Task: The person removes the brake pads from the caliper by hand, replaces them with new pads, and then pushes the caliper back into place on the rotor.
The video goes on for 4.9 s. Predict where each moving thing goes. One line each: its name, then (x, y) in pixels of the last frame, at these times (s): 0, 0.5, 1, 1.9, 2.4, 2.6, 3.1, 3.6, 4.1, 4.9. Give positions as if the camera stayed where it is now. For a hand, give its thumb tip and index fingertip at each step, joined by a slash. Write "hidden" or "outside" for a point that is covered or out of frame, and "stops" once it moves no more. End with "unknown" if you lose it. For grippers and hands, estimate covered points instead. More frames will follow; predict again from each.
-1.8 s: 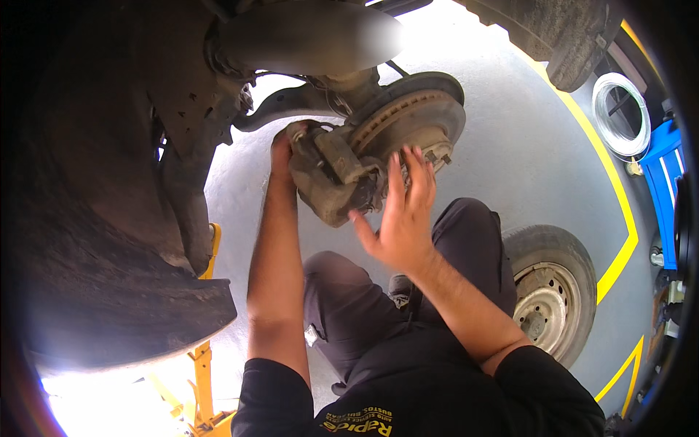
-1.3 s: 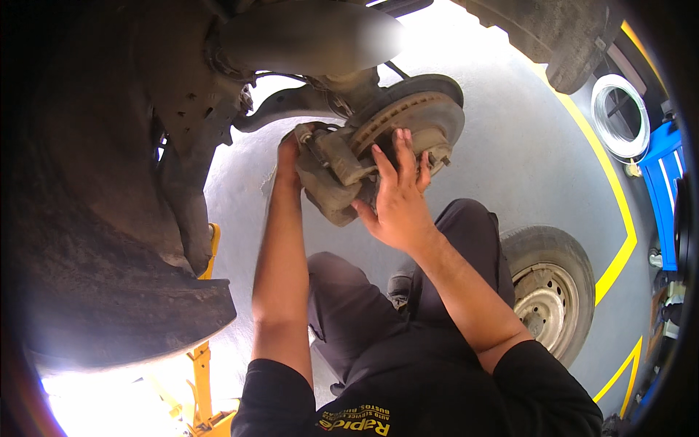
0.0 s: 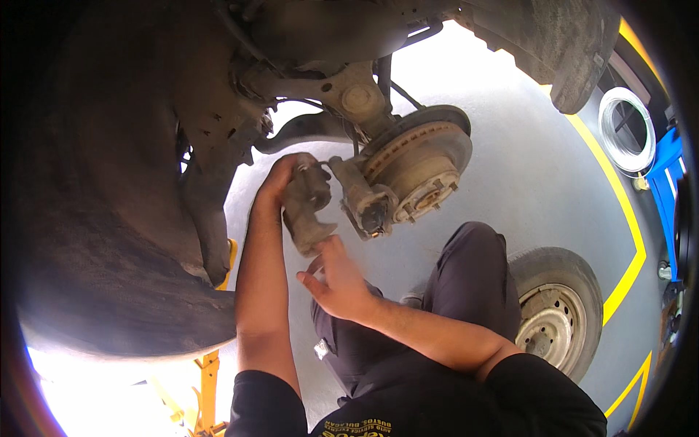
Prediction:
grey metal brake caliper: (305, 205) (297, 175) (303, 168) (312, 188) (319, 199) (307, 199) (309, 204) (307, 198) (291, 203) (283, 223)
left hand: (308, 154)/(316, 160) (308, 128)/(311, 136) (311, 129)/(312, 134) (314, 139)/(316, 150) (322, 157)/(327, 165) (312, 152)/(316, 162) (273, 198)/(299, 177) (267, 182)/(288, 157) (261, 177)/(288, 152) (274, 195)/(295, 166)
right hand: (304, 272)/(317, 246) (311, 180)/(300, 192) (311, 191)/(297, 196) (316, 201)/(300, 212) (326, 210)/(320, 224) (322, 209)/(309, 220) (328, 210)/(318, 219) (338, 145)/(333, 131) (340, 150)/(332, 140) (339, 146)/(341, 146)

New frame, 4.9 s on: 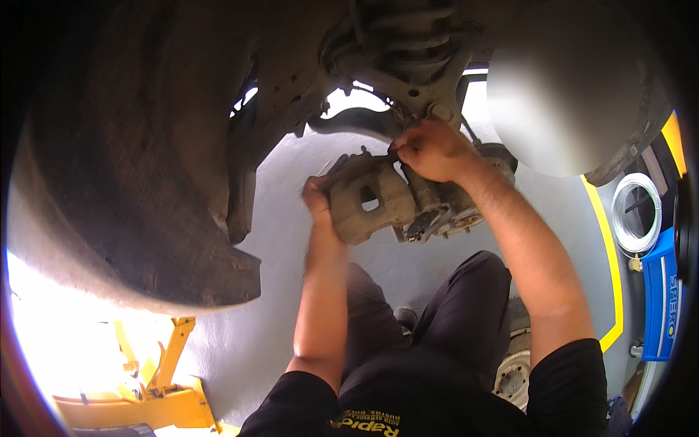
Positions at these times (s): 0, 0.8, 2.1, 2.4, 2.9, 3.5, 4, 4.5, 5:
grey metal brake caliper: (369, 199) (393, 196) (420, 190) (407, 194) (418, 201) (418, 201) (400, 201) (407, 202) (409, 193)
left hand: (322, 172)/(349, 152) (325, 189)/(356, 164) (338, 178)/(371, 159) (334, 182)/(366, 169) (315, 164)/(326, 152) (316, 163)/(330, 144) (370, 170)/(373, 172) (380, 196)/(399, 188) (385, 189)/(402, 182)
right hand: (405, 148)/(404, 148) (401, 152)/(403, 154) (418, 218)/(418, 172) (424, 222)/(422, 172) (448, 216)/(432, 173) (450, 209)/(429, 178) (461, 209)/(434, 177) (472, 209)/(442, 172) (479, 197)/(450, 163)

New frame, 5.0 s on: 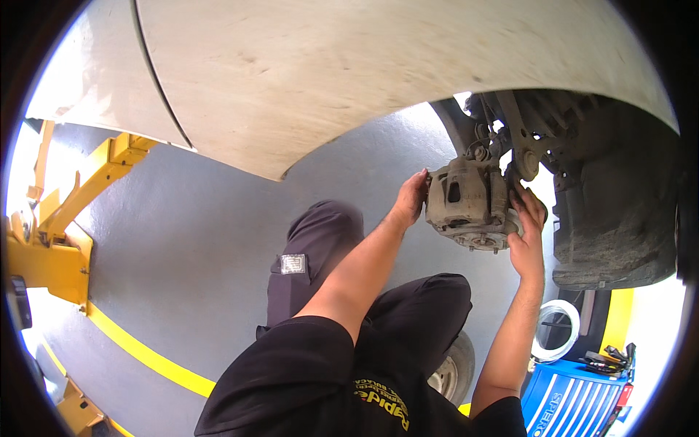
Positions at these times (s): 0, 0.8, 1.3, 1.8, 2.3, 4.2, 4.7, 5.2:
grey metal brake caliper: (458, 193) (459, 207) (447, 205) (448, 207) (445, 198) (463, 202) (465, 217) (465, 213)
right hand: (514, 237)/(514, 201) (454, 232)/(466, 182) (448, 228)/(451, 180) (447, 232)/(451, 184) (443, 226)/(452, 176) (517, 196)/(528, 183) (536, 228)/(547, 215) (531, 221)/(546, 204)

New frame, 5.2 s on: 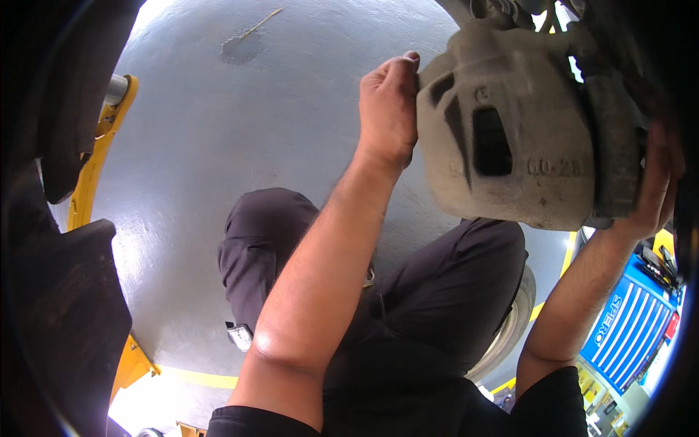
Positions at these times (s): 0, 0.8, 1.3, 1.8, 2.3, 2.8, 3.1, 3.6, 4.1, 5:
grey metal brake caliper: (502, 131) (517, 142) (496, 112) (456, 76) (465, 67) (475, 87) (468, 67) (480, 72) (464, 96) (483, 107)
left hand: (411, 49)/(418, 86) (425, 23)/(440, 64) (390, 47)/(416, 78) (375, 51)/(415, 44) (413, 58)/(411, 47) (451, 70)/(409, 53) (427, 93)/(425, 67) (446, 101)/(440, 76) (394, 57)/(424, 55) (422, 61)/(447, 62)
right hand: (625, 142)/(654, 121) (634, 162)/(650, 149) unknown

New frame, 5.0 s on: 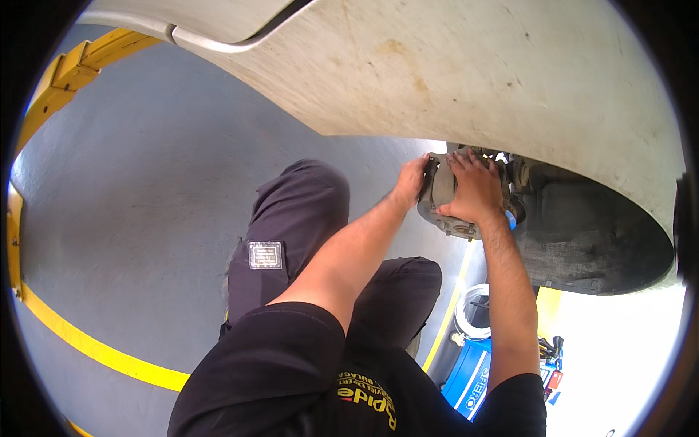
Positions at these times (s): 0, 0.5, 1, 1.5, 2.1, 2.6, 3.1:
grey metal brake caliper: (448, 186) (446, 183) (441, 187) (444, 195) (440, 189) (438, 186) (432, 188)
left hand: (427, 155)/(436, 162) (424, 155)/(437, 162) (424, 160)/(432, 161) (423, 157)/(429, 156) (438, 160)/(439, 154) (436, 155)/(435, 153) (434, 152)/(427, 145)
right hand: (443, 212)/(453, 157) (444, 213)/(452, 155) (441, 210)/(448, 155) (434, 159)/(439, 138) (425, 149)/(425, 126) (426, 147)/(428, 142) (408, 145)/(420, 139)

